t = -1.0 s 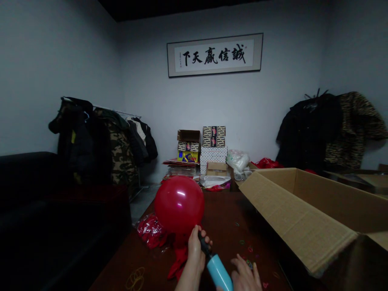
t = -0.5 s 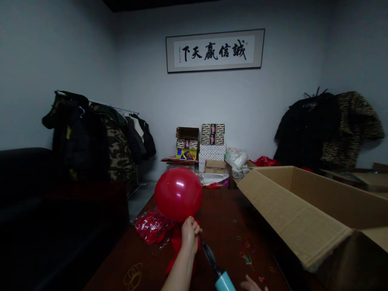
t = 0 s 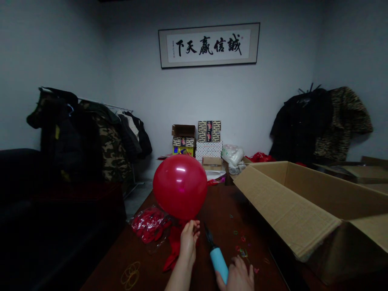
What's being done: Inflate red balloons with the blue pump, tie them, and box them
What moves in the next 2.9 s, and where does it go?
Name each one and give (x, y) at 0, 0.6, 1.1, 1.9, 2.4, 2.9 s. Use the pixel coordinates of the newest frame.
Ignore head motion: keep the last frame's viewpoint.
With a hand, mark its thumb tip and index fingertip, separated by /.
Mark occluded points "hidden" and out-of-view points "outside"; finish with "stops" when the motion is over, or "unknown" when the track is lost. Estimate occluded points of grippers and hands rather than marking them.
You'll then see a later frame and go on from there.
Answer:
inflated red balloon: (180, 187) (188, 202) (201, 198) (207, 201) (197, 186) (186, 189)
left hand: (194, 220)/(195, 225) (204, 231)/(209, 234) (208, 231)/(212, 237) (207, 229)/(212, 236) (211, 226)/(213, 230) (203, 228)/(206, 233)
right hand: (219, 269)/(227, 266) (214, 261)/(224, 260) (234, 250)/(233, 243) (240, 235)/(236, 236) (217, 228)/(214, 225) (218, 250)/(218, 254)

